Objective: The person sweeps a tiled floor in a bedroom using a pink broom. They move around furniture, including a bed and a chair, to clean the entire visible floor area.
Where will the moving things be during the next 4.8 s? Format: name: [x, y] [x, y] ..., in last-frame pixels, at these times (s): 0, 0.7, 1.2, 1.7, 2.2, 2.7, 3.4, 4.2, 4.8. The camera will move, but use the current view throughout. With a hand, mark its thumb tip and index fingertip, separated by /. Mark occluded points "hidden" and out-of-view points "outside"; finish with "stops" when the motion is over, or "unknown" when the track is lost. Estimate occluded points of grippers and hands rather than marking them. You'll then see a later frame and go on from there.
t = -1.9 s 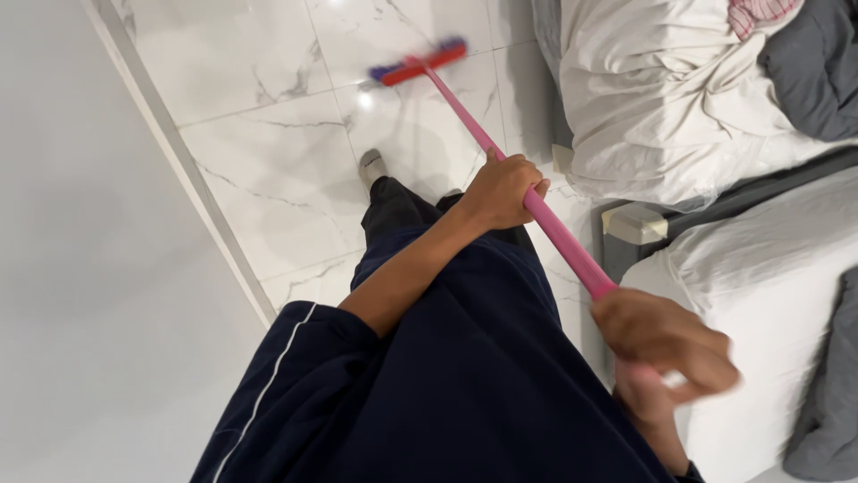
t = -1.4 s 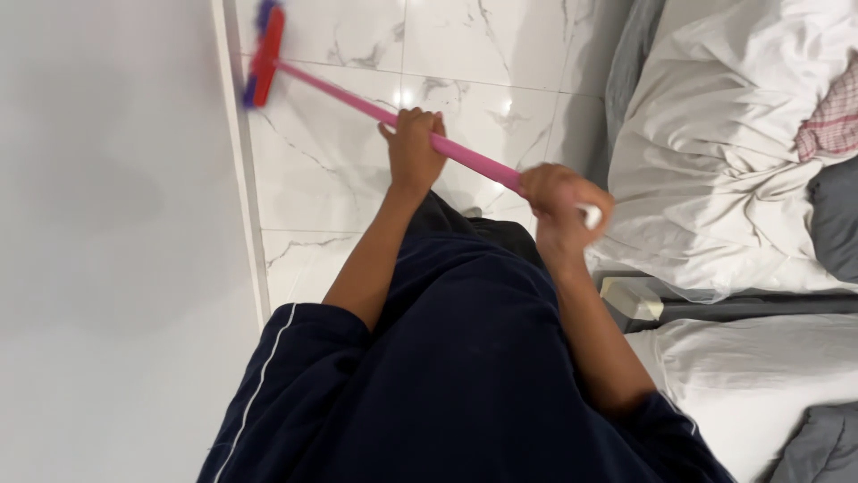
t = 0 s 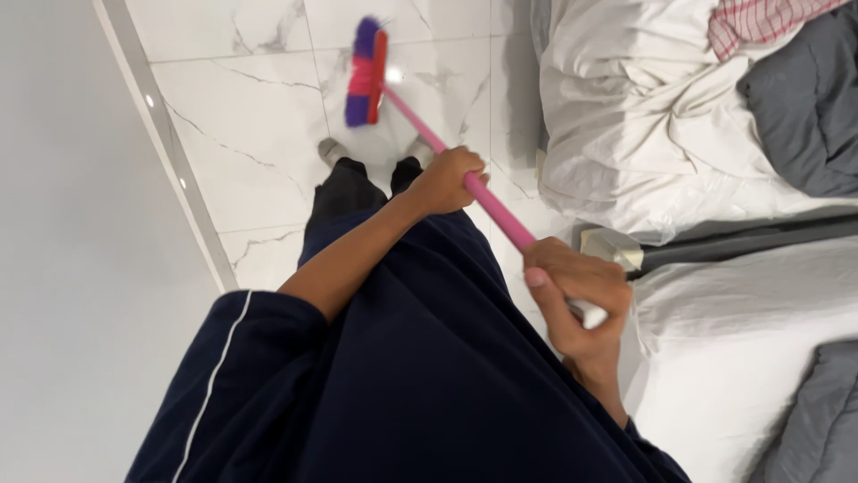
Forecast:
pink broom with red and purple head: [437, 145] [219, 129] [212, 87] [68, 23] [308, 121] [450, 171] [460, 269] [378, 284] [481, 315]
left hand: [487, 181]/[467, 185] [306, 155]/[296, 158] [341, 173]/[332, 171] [225, 97]/[219, 96] [381, 188]/[374, 186] [448, 211]/[451, 211] [468, 296]/[442, 282] [411, 292]/[395, 291] [479, 306]/[463, 307]
right hand: [530, 268]/[541, 300] [301, 206]/[330, 223] [124, 273]/[163, 326] [97, 119]/[151, 173] [290, 259]/[294, 309] [484, 389]/[478, 385] [453, 428]/[434, 442] [387, 468]/outside outside

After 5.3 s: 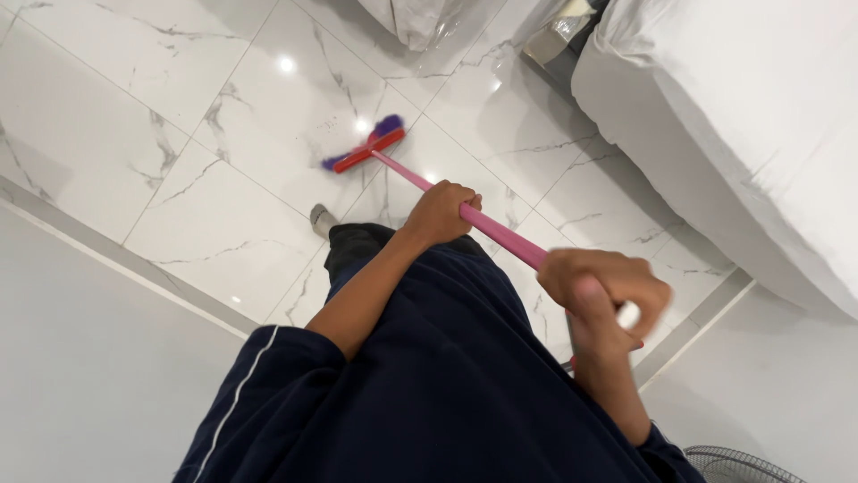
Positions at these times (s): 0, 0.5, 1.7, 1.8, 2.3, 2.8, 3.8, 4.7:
pink broom with red and purple head: [424, 185] [494, 151] [528, 62] [574, 29] outside outside outside outside
left hand: [480, 202]/[466, 216] [534, 170]/[506, 190] [581, 120]/[549, 142] [616, 110]/[579, 129] outside outside outside outside
right hand: [580, 277]/[598, 322] [547, 377]/[592, 334] outside outside outside outside unknown

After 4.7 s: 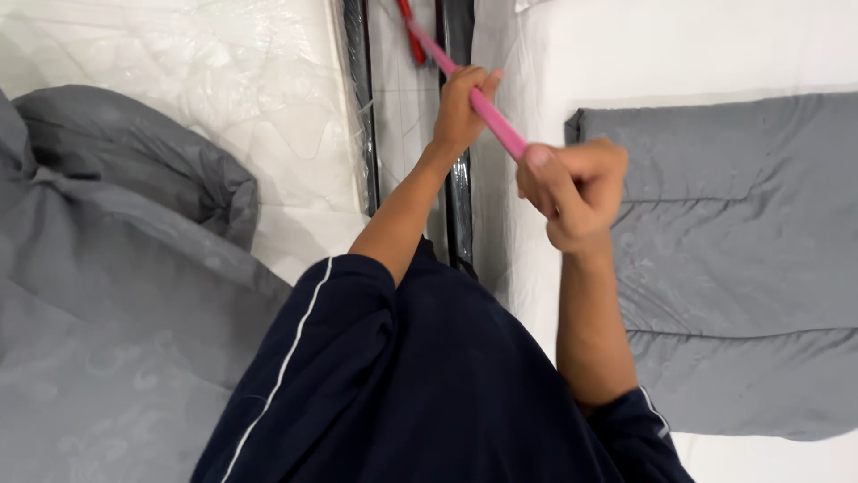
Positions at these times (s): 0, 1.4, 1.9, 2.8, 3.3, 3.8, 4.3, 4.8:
pink broom with red and purple head: [450, 70] outside [382, 17] [403, 130] [423, 176] [447, 219] [427, 307] [399, 319]
left hand: [500, 74]/[476, 96] outside [462, 39]/[449, 65] [477, 135]/[459, 157] [477, 162]/[462, 175] [487, 182]/[463, 197] [468, 259]/[466, 264] [462, 279]/[445, 293]
right hand: [551, 149]/[562, 208] outside outside [535, 160]/[547, 230] [541, 215]/[548, 262] [497, 347]/[508, 357] [553, 416]/[550, 435] [505, 413]/[513, 442]

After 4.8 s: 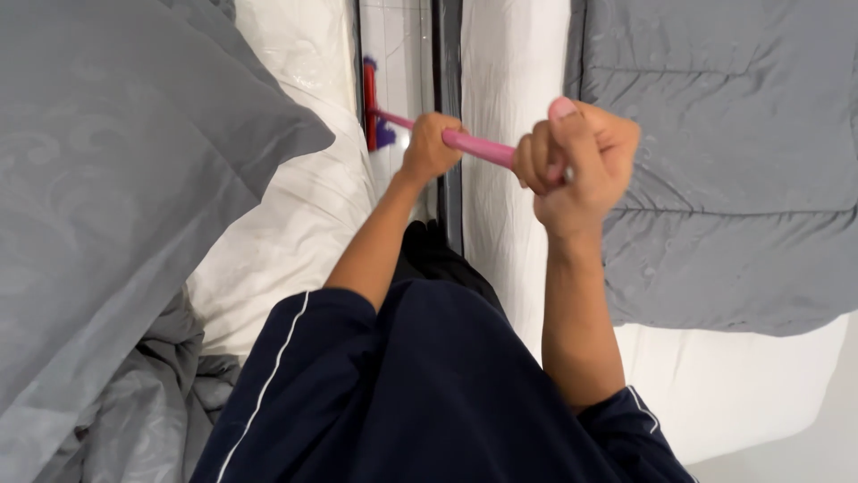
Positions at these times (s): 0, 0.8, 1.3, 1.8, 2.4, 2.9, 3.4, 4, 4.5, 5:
pink broom with red and purple head: [409, 125] [444, 226] [469, 244] [498, 322] [497, 363] [460, 406] [456, 455] [449, 453] [440, 463] outside
left hand: [467, 132]/[449, 148] [493, 209]/[481, 222] [490, 220]/[473, 232] [510, 275]/[488, 291] [508, 322]/[504, 330] [494, 334]/[483, 344] [491, 393]/[482, 399] [481, 399]/[467, 408] [475, 400]/[463, 406] [484, 428]/[472, 443]
right hand: [567, 107]/[568, 168] [558, 262]/[575, 307] [567, 360]/[565, 382] outside outside outside outside outside outside outside

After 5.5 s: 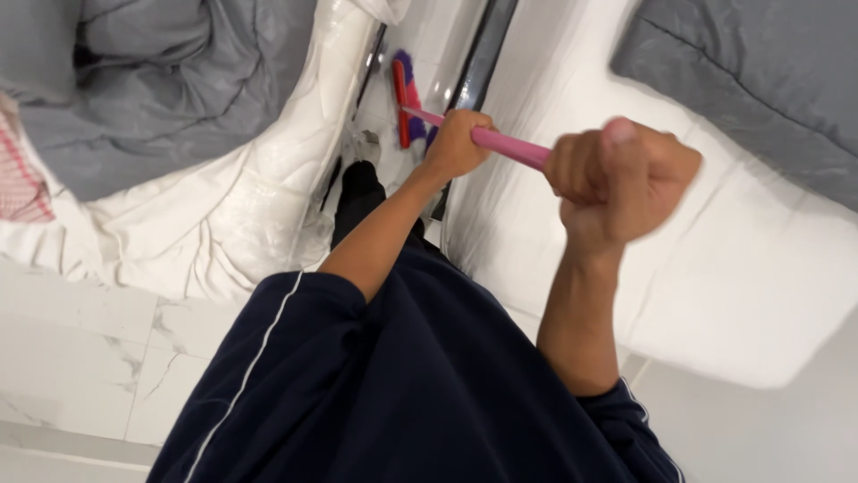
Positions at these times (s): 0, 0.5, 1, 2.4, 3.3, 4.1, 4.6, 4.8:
pink broom with red and purple head: [440, 122] [433, 207] [385, 308] [396, 422] outside outside outside outside
left hand: [492, 138]/[493, 144] [489, 178]/[477, 182] [460, 254]/[455, 255] [432, 350]/[431, 357] [432, 406]/[434, 401] [294, 420]/[303, 426] [266, 445]/[280, 454] [227, 474]/[244, 480]
right hand: [632, 121]/[615, 198] [573, 254]/[569, 294] outside outside/[539, 478] outside outside outside outside

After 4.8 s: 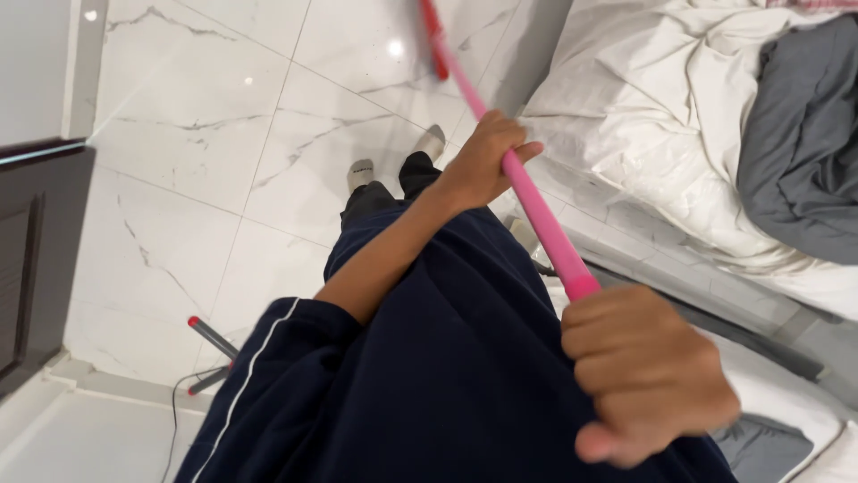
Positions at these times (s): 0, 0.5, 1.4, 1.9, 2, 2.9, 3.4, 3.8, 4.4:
pink broom with red and purple head: [479, 107] [531, 48] outside outside [252, 9] [338, 93] [274, 121] [212, 155] [301, 253]
left hand: [539, 148]/[506, 157] [530, 41]/[513, 46] [305, 32]/[273, 36] [319, 113]/[286, 113] [342, 135]/[308, 129] [370, 212]/[343, 171] [331, 195]/[315, 190] [289, 170]/[260, 172] [372, 248]/[344, 252]
right hand: [595, 441]/[650, 398] [593, 171]/[565, 184] [423, 147]/[349, 176] [164, 150]/[230, 236] [162, 185]/[213, 267] [316, 301]/[249, 340] [256, 427]/[255, 436] [325, 284]/[317, 318] outside

